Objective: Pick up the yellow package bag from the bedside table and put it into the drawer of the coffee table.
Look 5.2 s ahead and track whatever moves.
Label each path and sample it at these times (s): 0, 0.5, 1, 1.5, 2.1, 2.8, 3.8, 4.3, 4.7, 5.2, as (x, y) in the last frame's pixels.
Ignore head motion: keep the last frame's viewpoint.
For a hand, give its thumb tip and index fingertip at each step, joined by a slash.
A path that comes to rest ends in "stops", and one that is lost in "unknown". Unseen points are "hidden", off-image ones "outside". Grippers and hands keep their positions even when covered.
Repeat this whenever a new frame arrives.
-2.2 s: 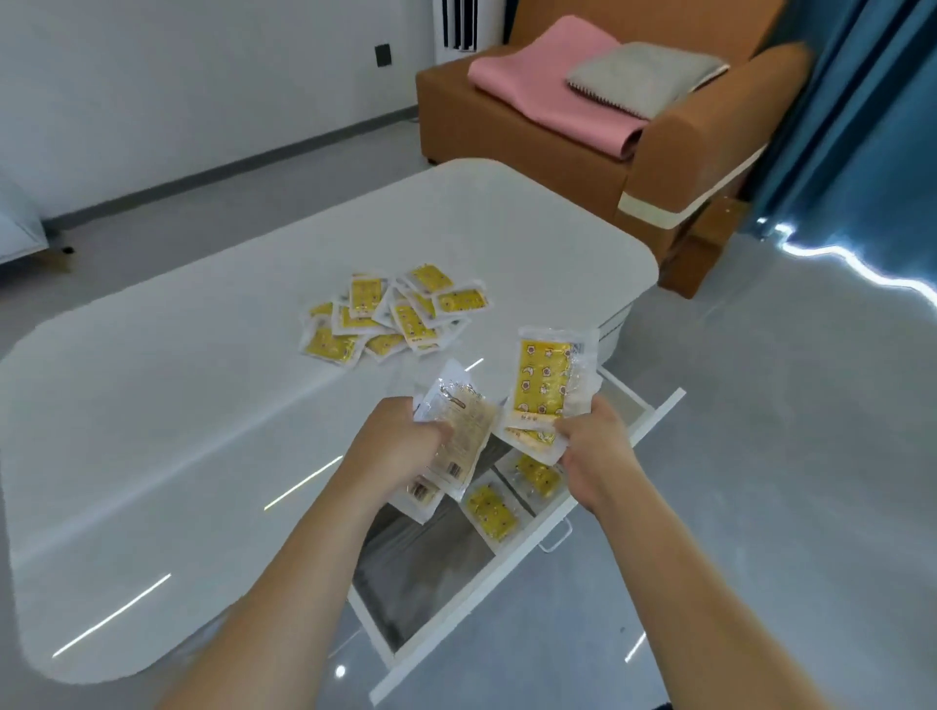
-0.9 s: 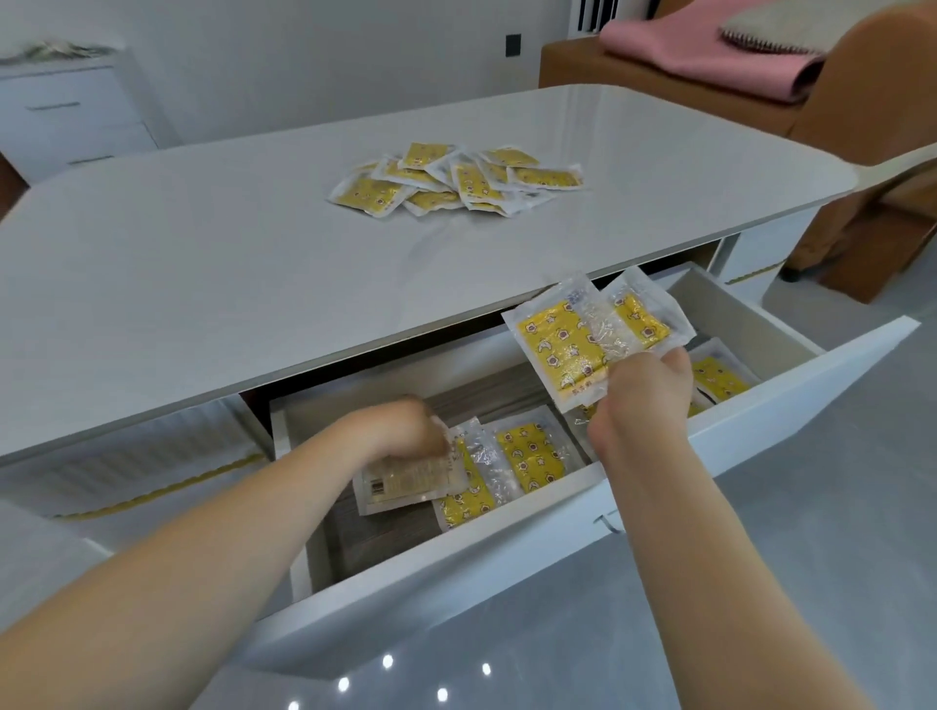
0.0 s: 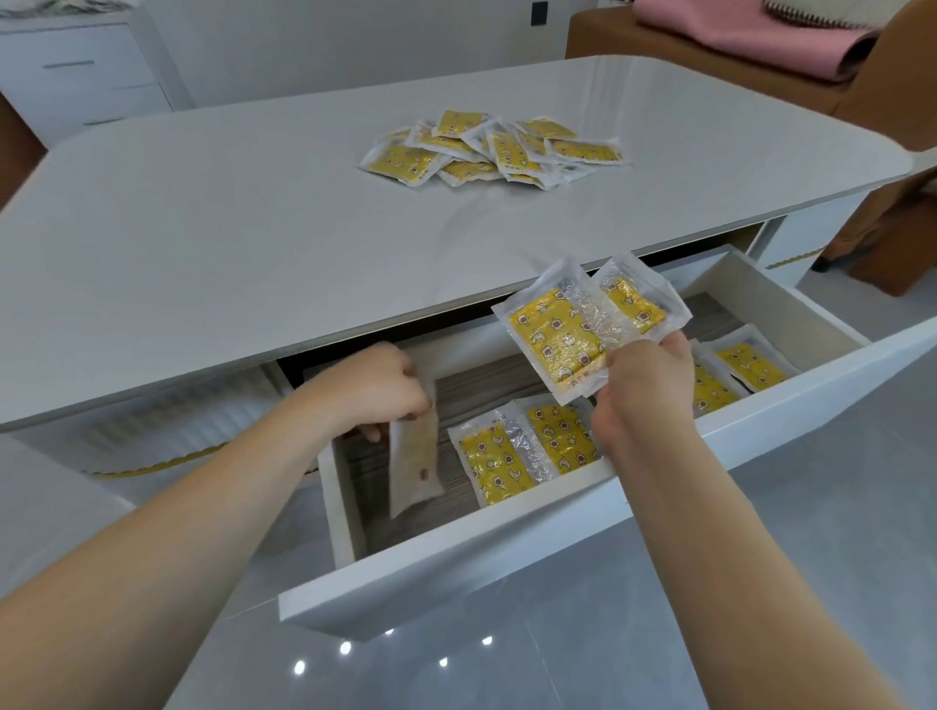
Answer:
yellow packet with white border: (414, 457) (412, 493) (404, 505) (404, 505) (404, 505) (404, 505) (404, 505) (404, 505) hidden hidden
yellow packet with white border: (558, 334) (539, 342) (535, 343) (539, 343) (513, 373) (423, 444) (552, 356) (769, 323) (770, 320) (753, 359)
yellow packet with white border: (637, 302) (629, 304) (624, 309) (626, 310) (583, 316) (542, 389) (701, 315) (777, 318) (759, 352) (758, 359)
left hand: (415, 405)/(408, 401) (438, 429)/(419, 439) (431, 433)/(425, 430) (496, 456)/(490, 408) (485, 350)/(491, 344) (405, 408)/(442, 380) (502, 363)/(532, 354) (615, 323)/(634, 320) (639, 307)/(651, 323) (677, 334)/(684, 338)
right hand: (612, 362)/(633, 305) (607, 364)/(626, 305) (604, 366)/(615, 324) (603, 365)/(618, 324) (584, 369)/(573, 325) (572, 376)/(553, 352) (725, 266)/(710, 293) (783, 275)/(770, 278) (768, 312)/(743, 307) (765, 318)/(744, 306)

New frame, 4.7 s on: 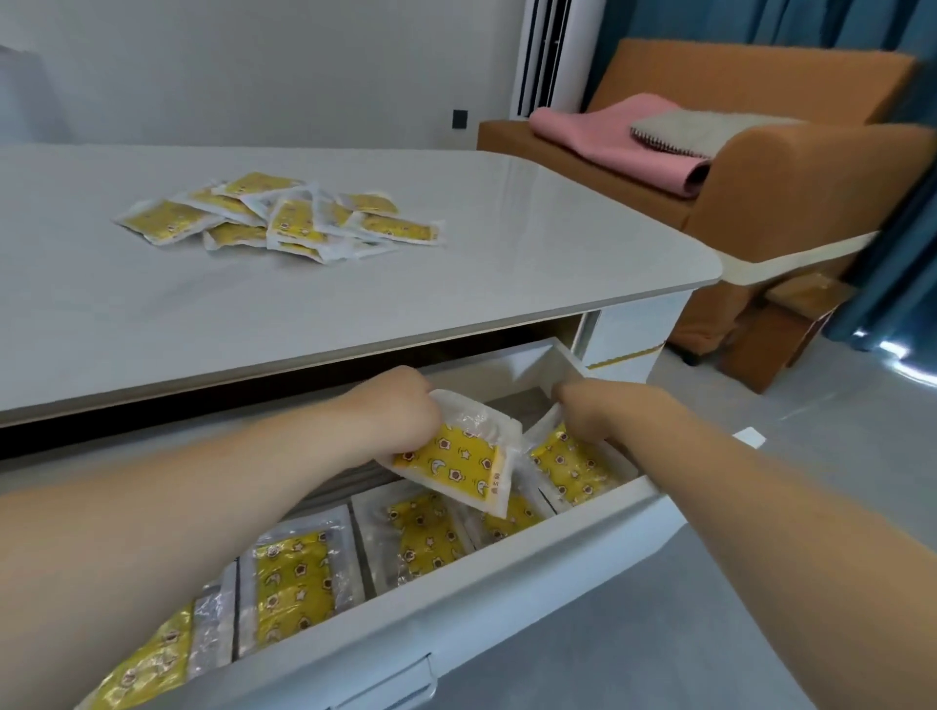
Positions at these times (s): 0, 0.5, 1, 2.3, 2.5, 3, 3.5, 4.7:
yellow packet with white border: (454, 455) (500, 492) (514, 494) hidden hidden hidden hidden hidden
left hand: (414, 408)/(429, 428) (481, 439)/(496, 443) (490, 447)/(499, 438) unknown
right hand: (577, 418)/(560, 409) (576, 425)/(563, 407) (578, 437)/(548, 425) unknown

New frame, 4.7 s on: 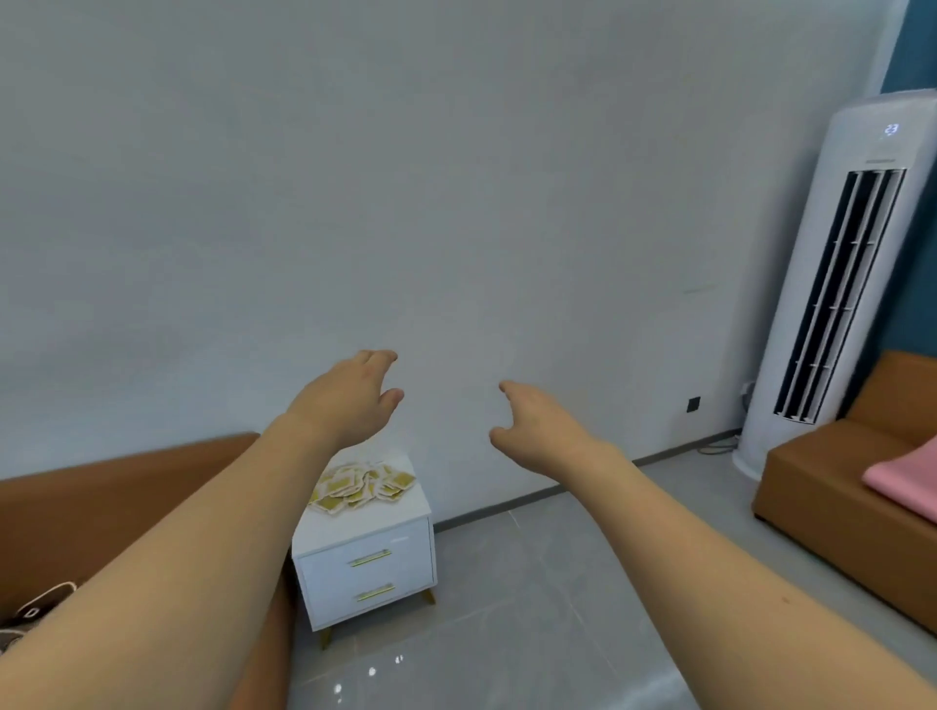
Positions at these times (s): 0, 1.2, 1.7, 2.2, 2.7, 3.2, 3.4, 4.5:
yellow packet with white border: hidden (342, 476) (342, 476) (345, 477) (320, 472) (316, 475) (315, 476) (329, 396)
yellow packet with white border: hidden hidden hidden hidden (334, 472) (326, 476) (326, 479) (343, 394)
yellow packet with white border: hidden hidden (357, 460) (354, 461) (351, 468) (349, 468) (350, 472) (373, 377)
yellow packet with white border: hidden hidden hidden (349, 469) (351, 475) (347, 475) (349, 480) (357, 377)
left hand: (399, 384)/(391, 347) (333, 418)/(338, 411) (348, 484)/(350, 464) (348, 486)/(346, 474) (327, 474)/(328, 473) (323, 474)/(322, 473) (323, 475)/(321, 475) (334, 392)/(335, 397)
right hand: (503, 426)/(507, 397) (365, 404)/(375, 398) (376, 461)/(382, 458) (356, 459)/(359, 458) (347, 472)/(353, 467) (348, 467)/(356, 466) (350, 470)/(359, 467) (372, 380)/(374, 380)

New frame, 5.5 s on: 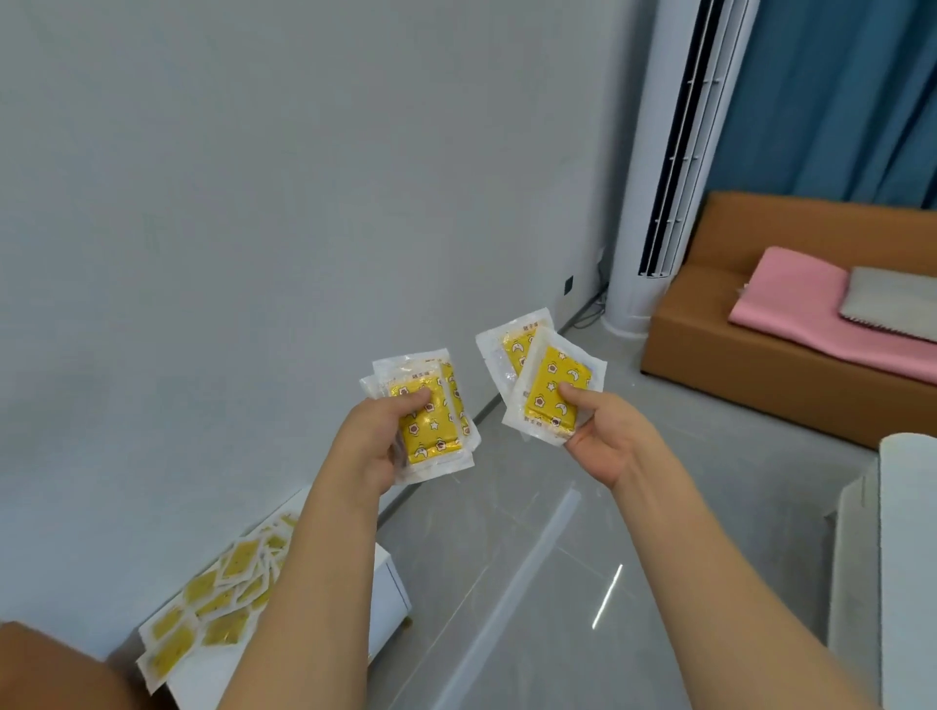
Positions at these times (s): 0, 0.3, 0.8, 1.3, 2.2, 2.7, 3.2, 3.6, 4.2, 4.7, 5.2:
yellow packet with white border: (422, 416) (597, 451) (934, 558) outside hidden hidden hidden outside outside outside outside
yellow packet with white border: (455, 398) (609, 421) (893, 509) outside hidden hidden outside outside outside outside outside
yellow packet with white border: (556, 388) (762, 433) outside outside hidden hidden outside outside outside outside outside
yellow packet with white border: (517, 345) (780, 364) outside outside hidden hidden hidden outside outside outside outside
left hand: (436, 396)/(433, 391) (602, 427)/(593, 419) (930, 521)/(882, 496) outside unknown
right hand: (551, 393)/(542, 376) (750, 437)/(743, 413) outside outside unknown

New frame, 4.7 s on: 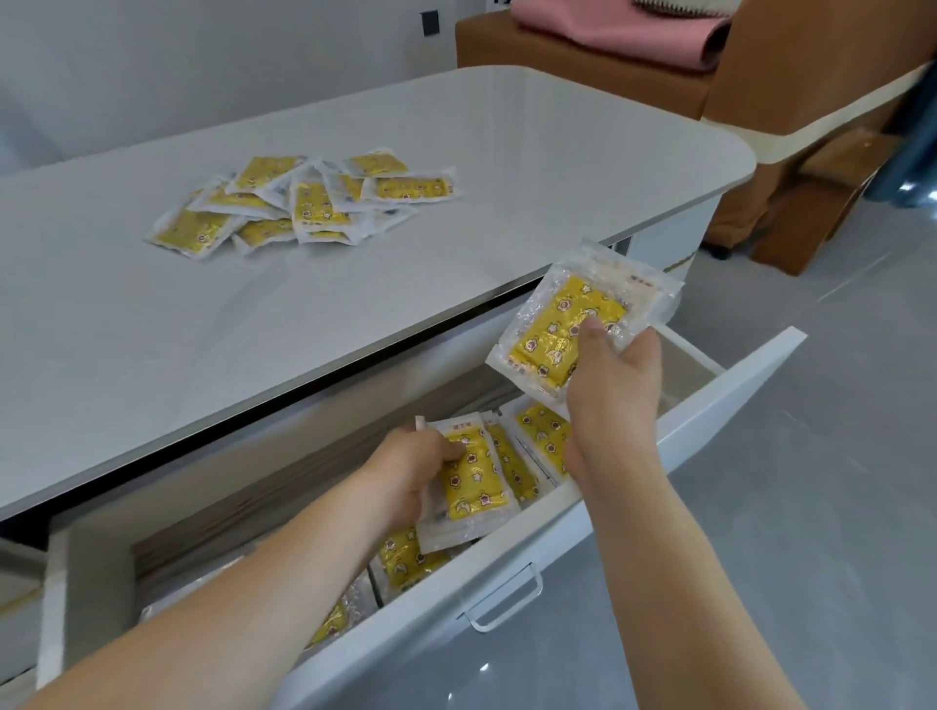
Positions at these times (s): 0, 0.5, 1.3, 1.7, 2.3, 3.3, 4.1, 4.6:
yellow packet with white border: (468, 476) (467, 483) (408, 514) (427, 528) stops
yellow packet with white border: (565, 331) (556, 338) (489, 389) (473, 409) (379, 489) (285, 605) stops
yellow packet with white border: (627, 278) (613, 282) (504, 319) (486, 333) (432, 428) (312, 545) (180, 668) (162, 695)
left hand: (465, 454)/(451, 448) (464, 446)/(463, 457) (383, 488)/(376, 464) (377, 451)/(382, 444) (333, 468)/(339, 449) (290, 484)/(303, 459) (179, 578)/(189, 576) (268, 485)/(264, 488)
right hand: (594, 315)/(598, 308) (584, 318)/(589, 318) (510, 355)/(507, 342) (498, 374)/(486, 366) (435, 403)/(430, 408) (349, 495)/(344, 500) (333, 498)/(338, 442) (359, 461)/(369, 407)

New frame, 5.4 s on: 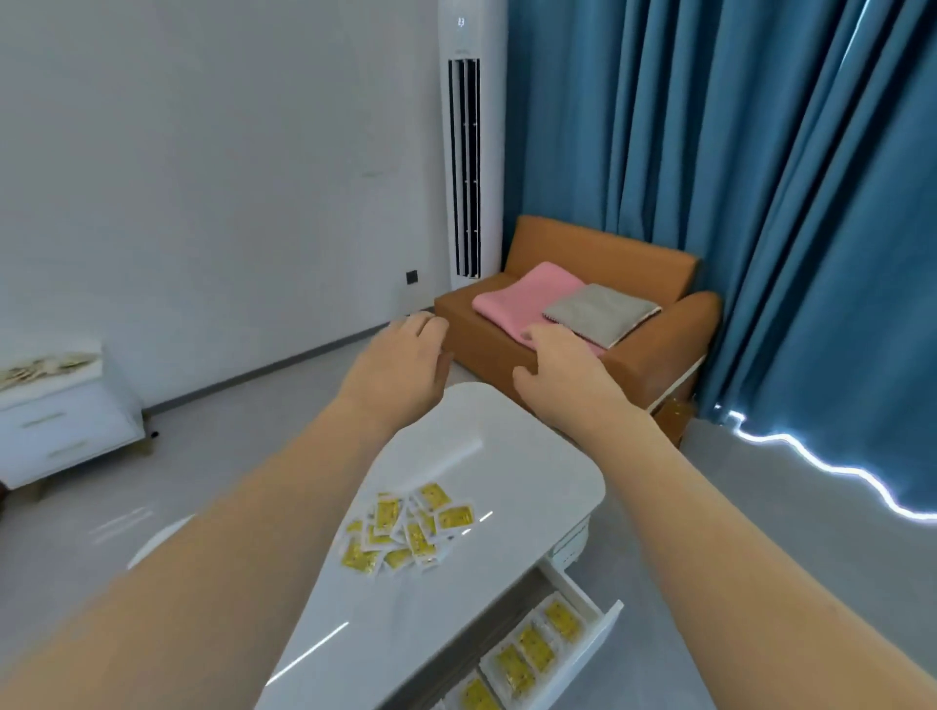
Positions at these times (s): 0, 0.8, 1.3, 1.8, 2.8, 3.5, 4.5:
left hand: (441, 350)/(437, 330) outside outside outside outside outside (39, 358)/(13, 361)
right hand: (527, 367)/(529, 341) (123, 307)/(161, 280) outside outside outside (36, 315)/(46, 320) (83, 355)/(106, 352)

